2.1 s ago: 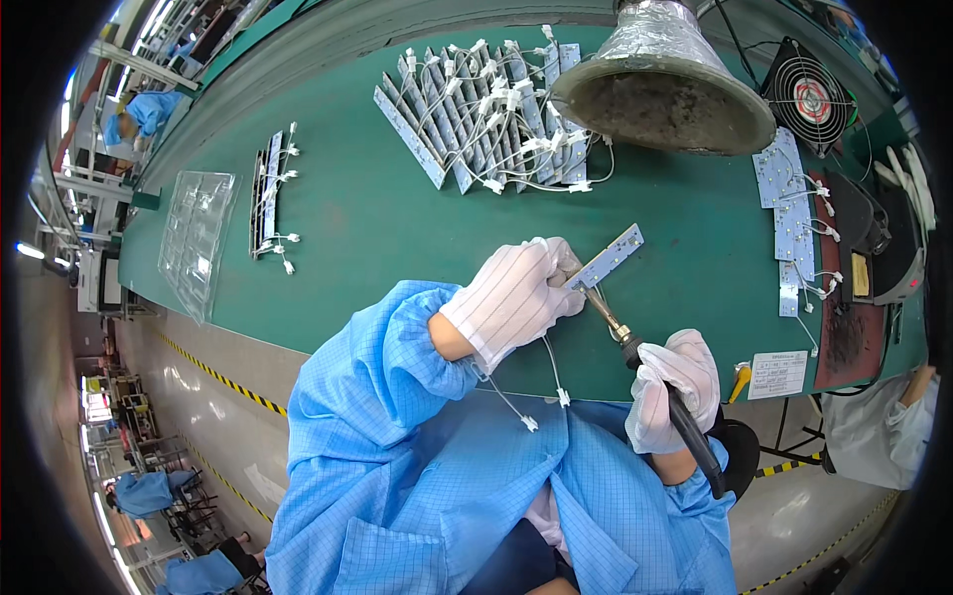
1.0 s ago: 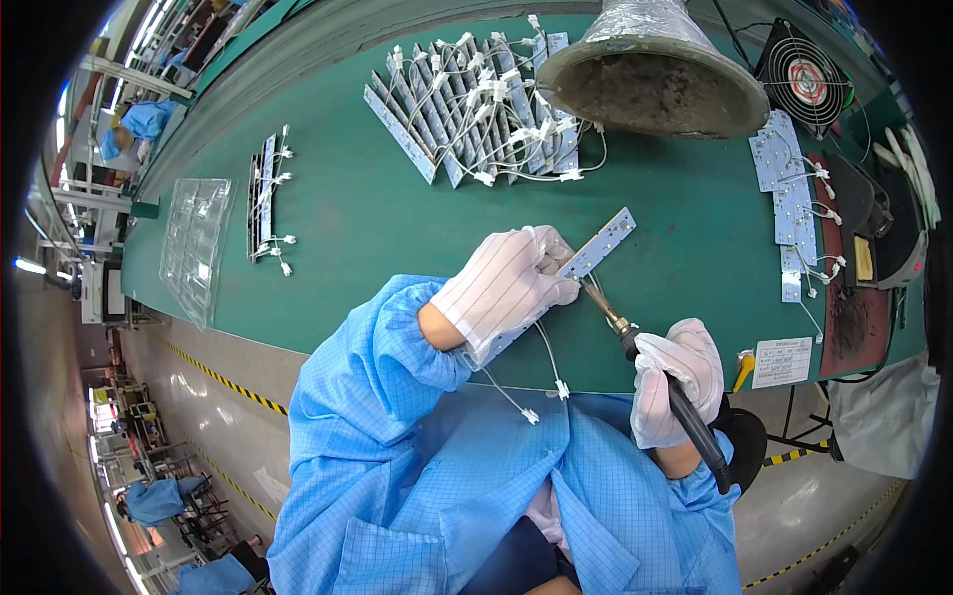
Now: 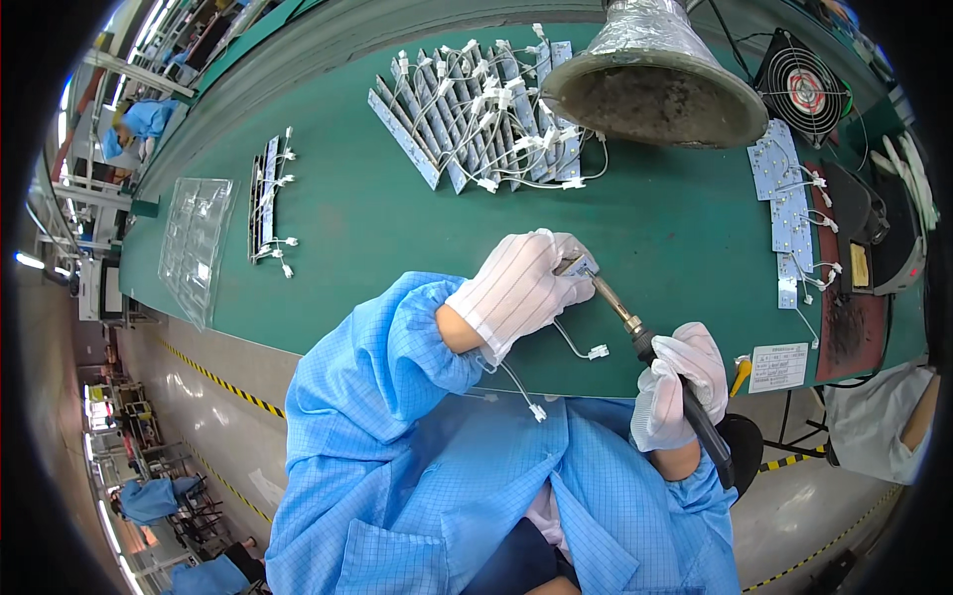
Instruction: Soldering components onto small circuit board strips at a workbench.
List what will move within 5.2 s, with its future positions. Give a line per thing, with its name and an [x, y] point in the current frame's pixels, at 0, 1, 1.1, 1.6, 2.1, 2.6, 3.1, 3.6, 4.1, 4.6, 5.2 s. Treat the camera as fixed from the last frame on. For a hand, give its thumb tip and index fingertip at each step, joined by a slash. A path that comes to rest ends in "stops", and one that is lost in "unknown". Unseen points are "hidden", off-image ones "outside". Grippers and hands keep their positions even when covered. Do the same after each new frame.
soldering iron with black handle: [666, 372] [669, 369] [667, 370] [662, 372] [665, 353] [684, 348] [682, 349] [684, 347] [701, 345] [672, 374] [662, 377]
LED circuit strip with white wires: [521, 320] [520, 316] [519, 317] [519, 318] [498, 314] [229, 198] [243, 212] stops
LED circuit strip with white wires: [404, 138] [404, 138] [404, 138] [404, 138] [404, 138] [404, 138] [404, 138] [408, 115] [316, 179] [578, 273] [585, 274]
left hand: [589, 288]/[577, 271] [584, 289]/[572, 267] [581, 291]/[571, 265] [580, 297]/[573, 271] [486, 346]/[478, 309] [233, 214]/[229, 211] [248, 185]/[246, 181] [440, 135]/[424, 150] [324, 253]/[373, 217] [580, 295]/[573, 263] [578, 295]/[573, 265]
right hand: [664, 376]/[669, 349] [666, 371]/[671, 347] [663, 371]/[669, 347] [655, 373]/[662, 350] [667, 355]/[667, 342] [683, 346]/[677, 328] [674, 343]/[674, 320] [670, 341]/[665, 324] [691, 336]/[698, 319] [668, 373]/[665, 351] [660, 380]/[661, 356]

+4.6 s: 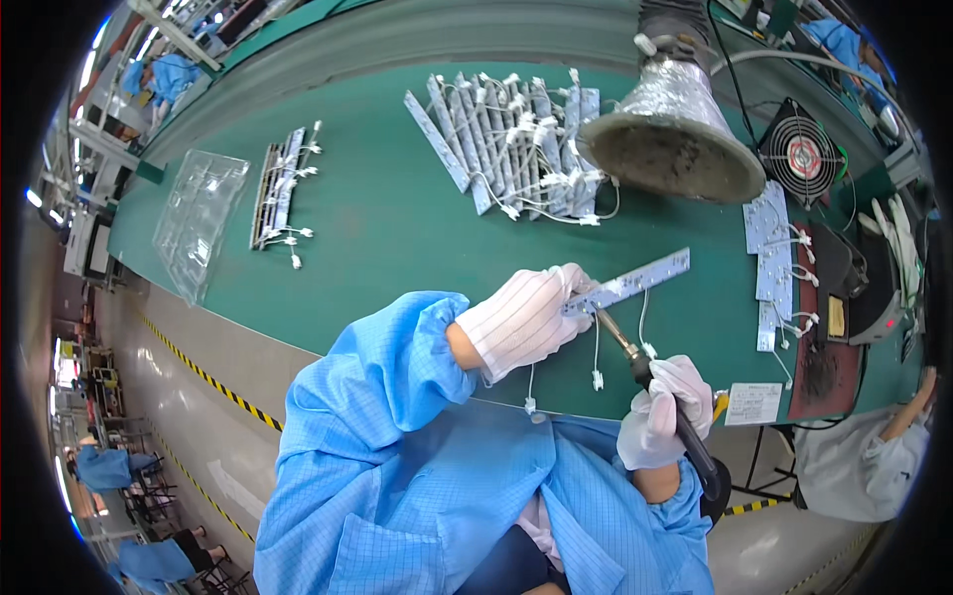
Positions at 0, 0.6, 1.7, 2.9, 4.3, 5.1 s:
LED circuit strip with white wires: [584, 302] [591, 304] [592, 301] [564, 315] [562, 313] [532, 335]
left hand: [584, 322]/[580, 293] [581, 322]/[580, 295] [582, 325]/[578, 292] [573, 325]/[564, 303] [578, 324]/[562, 303] [577, 325]/[550, 274]
right hand: [658, 398]/[658, 378] [651, 404]/[654, 382] [649, 402]/[655, 383] [645, 398]/[651, 377] [647, 398]/[655, 379] [667, 386]/[679, 381]

